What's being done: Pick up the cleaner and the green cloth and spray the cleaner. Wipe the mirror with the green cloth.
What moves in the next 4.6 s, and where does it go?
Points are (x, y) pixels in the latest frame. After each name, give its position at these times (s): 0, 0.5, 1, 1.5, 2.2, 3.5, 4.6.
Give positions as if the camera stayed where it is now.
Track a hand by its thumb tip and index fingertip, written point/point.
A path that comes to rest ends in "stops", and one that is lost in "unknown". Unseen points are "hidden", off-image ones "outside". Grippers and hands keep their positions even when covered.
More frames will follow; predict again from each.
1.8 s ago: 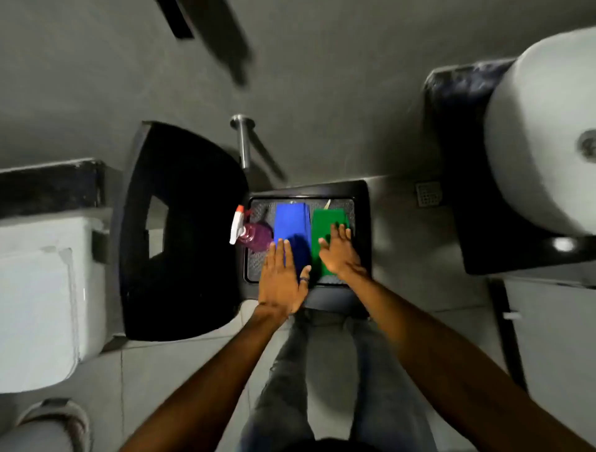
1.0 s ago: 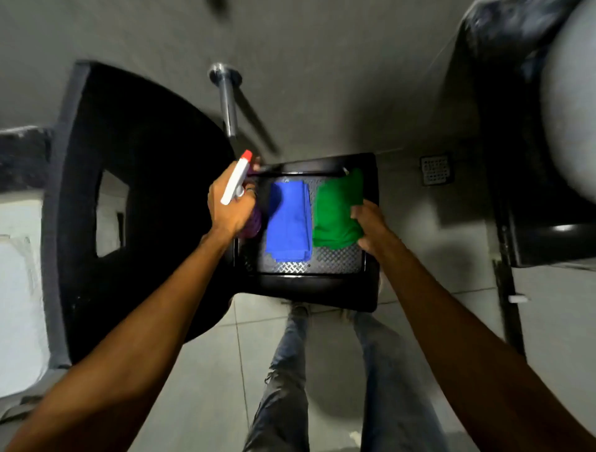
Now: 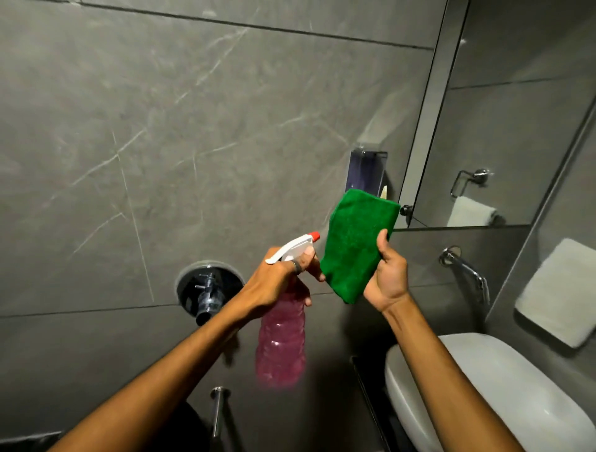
pink spray bottle: (283, 324) (272, 361) (261, 391) outside outside hidden hidden
green cloth: (357, 242) (365, 246) (359, 265) (330, 349) (324, 417) (528, 32) outside
left hand: (314, 248)/(329, 248) (309, 274)/(323, 285) (304, 309)/(311, 326) outside/(226, 449) outside (443, 24)/outside (411, 32)/outside
right hand: (380, 231)/(353, 227) (391, 234)/(363, 228) (382, 251)/(355, 246) (346, 336)/(323, 332) (345, 405)/(320, 397) outside outside

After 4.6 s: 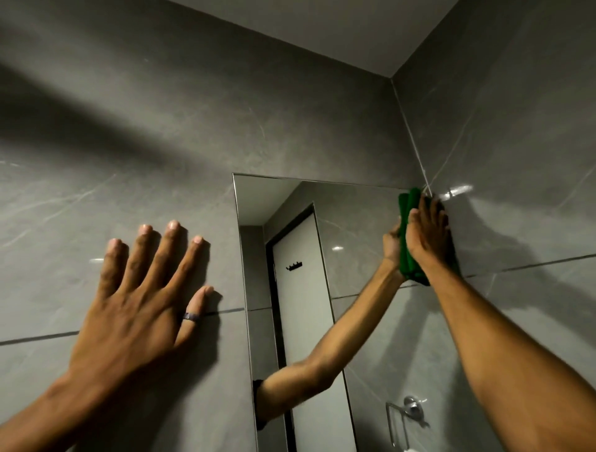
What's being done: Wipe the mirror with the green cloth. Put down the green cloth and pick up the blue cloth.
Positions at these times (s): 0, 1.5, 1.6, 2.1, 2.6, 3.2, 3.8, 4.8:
green cloth: (421, 237) (436, 406) (393, 404) outside outside outside hidden hidden
left hand: (199, 297)/(190, 241) (233, 399)/(219, 321) (232, 398)/(219, 321) (232, 400)/(218, 320) (231, 398)/(219, 320) (228, 400)/(214, 323) unknown
right hand: (419, 211)/(429, 196) (416, 377)/(431, 346) (372, 377)/(387, 340) outside/(327, 426) outside/(514, 431) outside unknown

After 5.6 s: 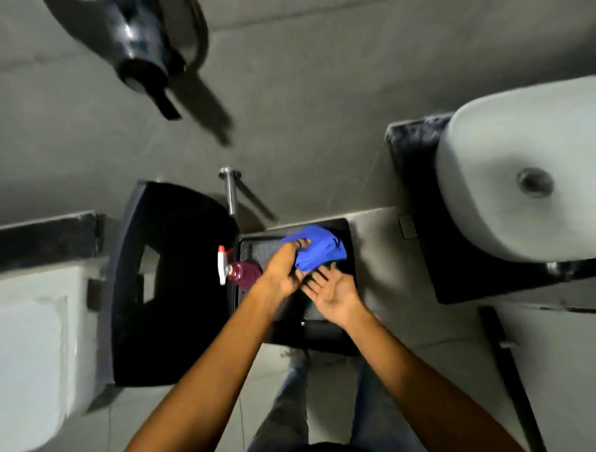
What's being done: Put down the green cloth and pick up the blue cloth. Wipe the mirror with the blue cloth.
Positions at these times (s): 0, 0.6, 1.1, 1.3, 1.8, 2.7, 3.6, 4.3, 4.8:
right hand: (328, 269)/(313, 264) outside unknown

